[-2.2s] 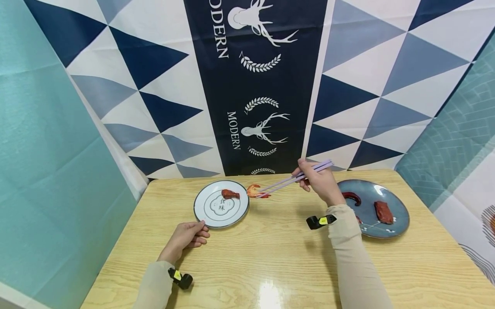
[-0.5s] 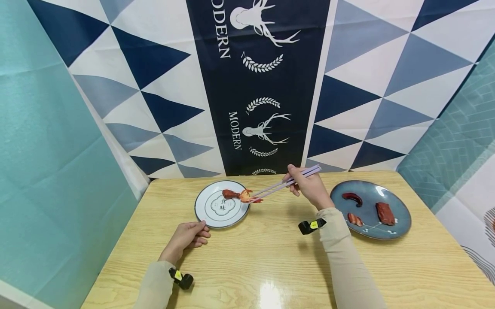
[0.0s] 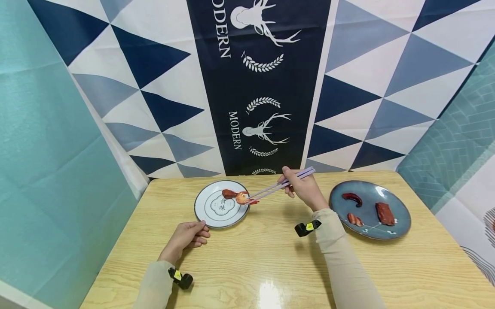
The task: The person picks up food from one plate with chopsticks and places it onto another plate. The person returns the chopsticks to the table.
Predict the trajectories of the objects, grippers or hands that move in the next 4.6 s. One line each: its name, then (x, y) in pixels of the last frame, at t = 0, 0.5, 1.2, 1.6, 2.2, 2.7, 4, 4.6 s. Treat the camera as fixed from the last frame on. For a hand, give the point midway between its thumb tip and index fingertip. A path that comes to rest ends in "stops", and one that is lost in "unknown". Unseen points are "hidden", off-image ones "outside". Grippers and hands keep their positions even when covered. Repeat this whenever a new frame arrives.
pair of lavender chopsticks: (281, 185) (275, 188) (271, 190) (269, 191) (267, 192) (266, 193) (265, 194) (271, 194)
orange shrimp with red tail: (244, 199) (240, 202) (238, 203) (236, 205) stops
right hand: (289, 176) (282, 179) (280, 181) (276, 183) (274, 184) (272, 186) (270, 187) (274, 189)

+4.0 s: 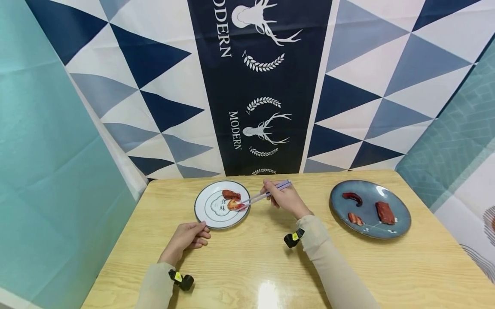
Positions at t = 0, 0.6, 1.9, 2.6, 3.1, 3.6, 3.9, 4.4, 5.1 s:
pair of lavender chopsticks: (266, 194) (272, 195) (303, 194) (336, 196) (370, 200) (395, 206) (409, 211) (420, 213) (410, 200)
right hand: (271, 187) (275, 189) (311, 185) (343, 192) (376, 196) (404, 203) (417, 206) (425, 206) (416, 195)

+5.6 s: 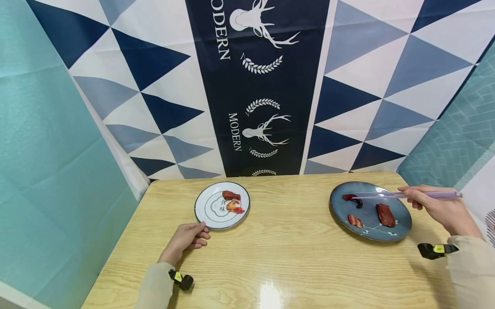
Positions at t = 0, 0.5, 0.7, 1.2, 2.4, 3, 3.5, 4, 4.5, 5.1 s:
pair of lavender chopsticks: (405, 196) (403, 197) (402, 197) (402, 196) (400, 196) (400, 195) (403, 194) (402, 194) (397, 194) (389, 193)
dark red curved octopus tentacle: (353, 198) (353, 198) (353, 198) (353, 198) (354, 201) (357, 201) (358, 200) (352, 200) (347, 202) (340, 203)
right hand: (410, 190) (408, 191) (407, 192) (406, 191) (402, 190) (404, 190) (409, 189) (410, 187) (404, 188) (397, 187)

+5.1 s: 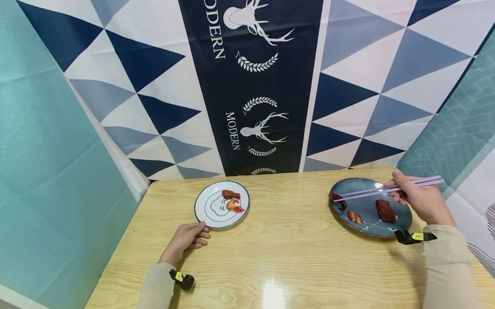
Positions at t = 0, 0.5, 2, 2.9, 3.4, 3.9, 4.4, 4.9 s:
pair of lavender chopsticks: (388, 189) (382, 187) (356, 186) (353, 185) (349, 186) (343, 186) (339, 185) (335, 186)
dark red curved octopus tentacle: (340, 200) (333, 198) (313, 201) (309, 202) (306, 203) (302, 203) (298, 202) (295, 203)
right hand: (396, 182) (389, 178) (363, 178) (360, 177) (356, 177) (352, 177) (348, 175) (343, 175)

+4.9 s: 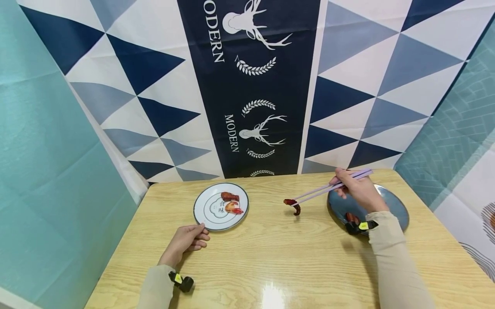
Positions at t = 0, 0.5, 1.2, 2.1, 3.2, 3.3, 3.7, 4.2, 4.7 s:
pair of lavender chopsticks: (333, 187) (328, 186) (320, 183) (312, 183) (302, 184) (301, 183) (296, 184) (292, 185) (286, 187)
dark red curved octopus tentacle: (294, 204) (290, 202) (281, 201) (275, 201) (266, 201) (264, 200) (261, 201) (257, 202) (253, 204)
right hand: (341, 177) (338, 176) (329, 175) (321, 175) (311, 174) (310, 174) (306, 175) (300, 176) (295, 178)

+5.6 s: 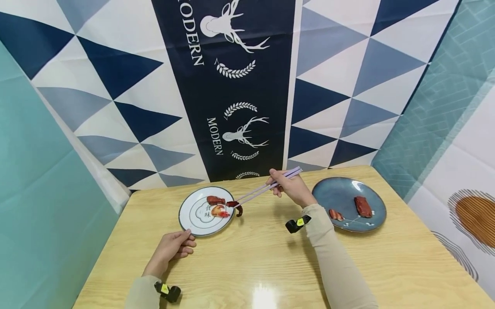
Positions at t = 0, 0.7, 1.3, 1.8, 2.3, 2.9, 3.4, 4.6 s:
pair of lavender chopsticks: (268, 186) (266, 187) (262, 187) (257, 190) (253, 192) (248, 194) (242, 197) (231, 200)
dark red curved octopus tentacle: (236, 206) (234, 206) (230, 205) (226, 207) (222, 209) (218, 212) (214, 213) (207, 216)
right hand: (277, 178) (275, 179) (271, 179) (265, 182) (259, 184) (255, 187) (249, 189) (238, 193)

